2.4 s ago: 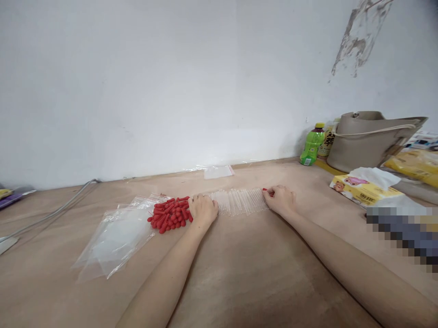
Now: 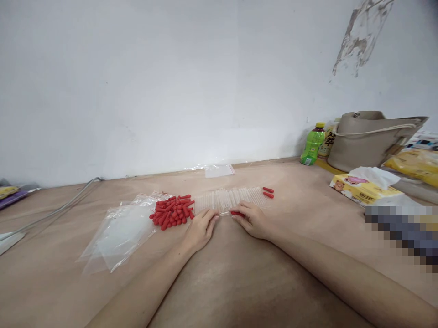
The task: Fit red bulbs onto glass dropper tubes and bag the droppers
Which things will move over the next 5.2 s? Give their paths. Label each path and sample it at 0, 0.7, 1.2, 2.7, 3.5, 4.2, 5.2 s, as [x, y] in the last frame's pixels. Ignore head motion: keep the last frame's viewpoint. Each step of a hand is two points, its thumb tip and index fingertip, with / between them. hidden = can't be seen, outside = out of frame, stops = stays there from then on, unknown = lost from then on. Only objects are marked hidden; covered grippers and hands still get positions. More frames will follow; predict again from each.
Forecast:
red rubber bulb: [235, 212] [235, 216] [235, 219] [236, 220] [237, 218] [235, 213] [252, 185]
clear glass dropper tube: [222, 214] [224, 217] [225, 220] [224, 221] [224, 221] [222, 217] [256, 196]
right hand: [236, 217]/[229, 213] [234, 219]/[230, 220] [234, 222]/[230, 223] [232, 223]/[231, 223] [235, 223]/[233, 219] [231, 218]/[228, 215] [263, 182]/[268, 182]

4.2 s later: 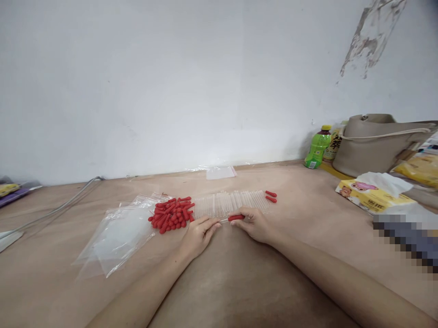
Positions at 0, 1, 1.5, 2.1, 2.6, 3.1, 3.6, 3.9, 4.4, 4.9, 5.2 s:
red rubber bulb: [236, 218] [254, 189] stops
red rubber bulb: [271, 193] [271, 193] [269, 196] [270, 186] [230, 215] [232, 215] [233, 217] [234, 221] stops
clear glass dropper tube: [222, 221] [258, 201] stops
clear glass dropper tube: hidden hidden hidden hidden [218, 219] [222, 220] [224, 222] [224, 225] stops
left hand: [218, 226]/[223, 222] [214, 224]/[217, 221] [221, 200]/[215, 201] [220, 200]/[214, 202] [212, 224]/[214, 225] [211, 226]/[222, 218] [212, 228]/[225, 220] [211, 229]/[226, 222] [212, 231]/[225, 222] [215, 227]/[221, 224] [217, 230]/[223, 226]
right hand: [232, 223]/[229, 220] [266, 185]/[270, 185] [267, 194]/[271, 197] [264, 186]/[265, 189] [231, 222]/[225, 220] [234, 222]/[230, 221] [234, 223]/[229, 224] [236, 227]/[230, 228] [233, 229]/[231, 229] [235, 226]/[231, 227] [233, 229]/[231, 230]

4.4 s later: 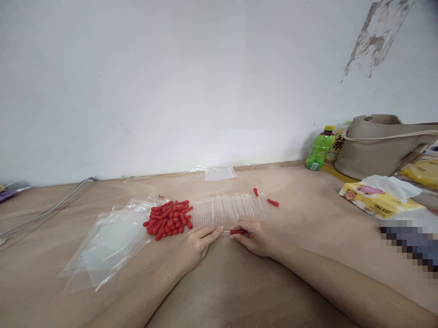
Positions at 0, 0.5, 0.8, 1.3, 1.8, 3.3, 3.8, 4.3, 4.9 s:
red rubber bulb: [236, 231] [237, 229] [237, 232] [237, 233] [237, 233] [237, 230] [264, 177] [260, 192] [260, 192]
clear glass dropper tube: [224, 232] [222, 230] [223, 233] [223, 234] [223, 235] [223, 234] [264, 192] [264, 206] [266, 205]
left hand: [212, 238]/[225, 228] [215, 234]/[220, 229] [217, 237]/[223, 231] [219, 237]/[225, 234] [219, 237]/[225, 235] [219, 237]/[224, 233] [219, 235]/[223, 223] [218, 234]/[224, 227] [214, 207]/[207, 206]
right hand: [234, 235]/[231, 235] [236, 232]/[231, 233] [234, 236]/[232, 236] [232, 235]/[231, 237] [231, 237]/[230, 238] [232, 237]/[229, 232] [259, 181]/[259, 179] [260, 187]/[261, 187] [269, 201]/[277, 205]

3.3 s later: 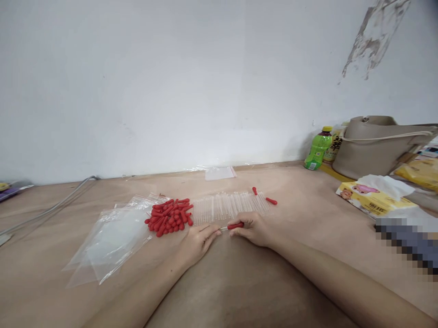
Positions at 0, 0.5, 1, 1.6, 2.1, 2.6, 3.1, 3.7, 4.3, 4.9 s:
red rubber bulb: [235, 225] [263, 176] [258, 191] stops
red rubber bulb: [272, 200] [272, 200] [272, 200] [272, 200] [250, 197] [233, 221] [234, 226] [235, 231] stops
clear glass dropper tube: [222, 229] [262, 190] [262, 204] stops
clear glass dropper tube: hidden hidden hidden hidden hidden [222, 222] [223, 226] [225, 232] stops
left hand: [218, 234]/[224, 230] [218, 231]/[223, 220] [218, 230]/[223, 224] [214, 205]/[207, 204] [211, 203]/[210, 206] [213, 226]/[220, 223] [213, 229]/[223, 224] [214, 235]/[224, 229] [216, 233]/[222, 229] [218, 236]/[226, 231]
right hand: [230, 233]/[228, 229] [258, 180]/[258, 178] [259, 186]/[260, 186] [267, 200]/[275, 203] [249, 199]/[247, 192] [238, 224]/[229, 221] [236, 228]/[228, 224] [235, 233]/[230, 232] [234, 230]/[232, 231] [231, 234]/[230, 234]

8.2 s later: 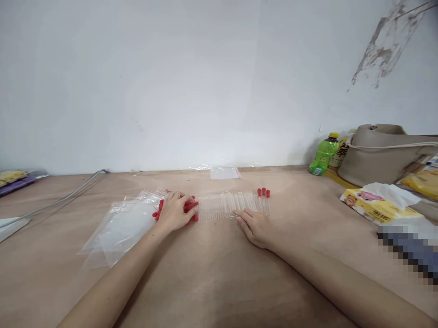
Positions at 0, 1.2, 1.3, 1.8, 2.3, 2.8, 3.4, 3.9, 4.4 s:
red rubber bulb: hidden [214, 222] [214, 221] [216, 227] [215, 224] [218, 229] [217, 229] [217, 230] [276, 190]
clear glass dropper tube: [233, 213] [229, 218] [228, 220] [228, 226] [229, 224] [231, 229] [231, 228] [231, 230] [281, 199]
left hand: [196, 208]/[193, 204] [218, 226]/[219, 223] [218, 226]/[219, 223] [218, 230]/[221, 229] [219, 228]/[221, 223] [222, 233]/[225, 230] [221, 232]/[224, 228] [221, 234]/[225, 229] [216, 230]/[222, 226]
right hand: [239, 221]/[233, 213] [237, 223]/[230, 220] [236, 225]/[228, 221] [234, 228]/[227, 229] [237, 226]/[232, 224] [236, 228]/[234, 231] [234, 229]/[232, 231] [235, 231]/[235, 233] [276, 195]/[277, 199]

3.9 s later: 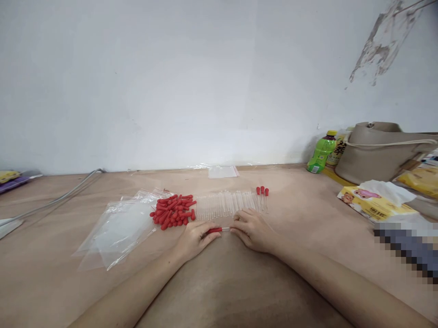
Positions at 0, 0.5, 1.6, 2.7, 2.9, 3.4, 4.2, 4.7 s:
red rubber bulb: [215, 230] [274, 188] [269, 191] stops
clear glass dropper tube: [229, 229] [279, 198] [266, 203] [272, 202] stops
clear glass dropper tube: hidden hidden hidden hidden hidden [246, 205] [230, 214] [229, 216]
left hand: [219, 233]/[223, 228] [214, 229]/[220, 225] [214, 228]/[219, 228] [214, 228]/[219, 228] [214, 228]/[219, 228] [198, 210]/[196, 212] [186, 203]/[180, 210] [176, 202]/[175, 201]
right hand: [233, 230]/[233, 232] [274, 193]/[275, 197] [266, 200]/[269, 204] [267, 197]/[272, 204] [272, 201]/[279, 207] [248, 204]/[246, 203] [241, 220]/[231, 215] [240, 220]/[231, 216]

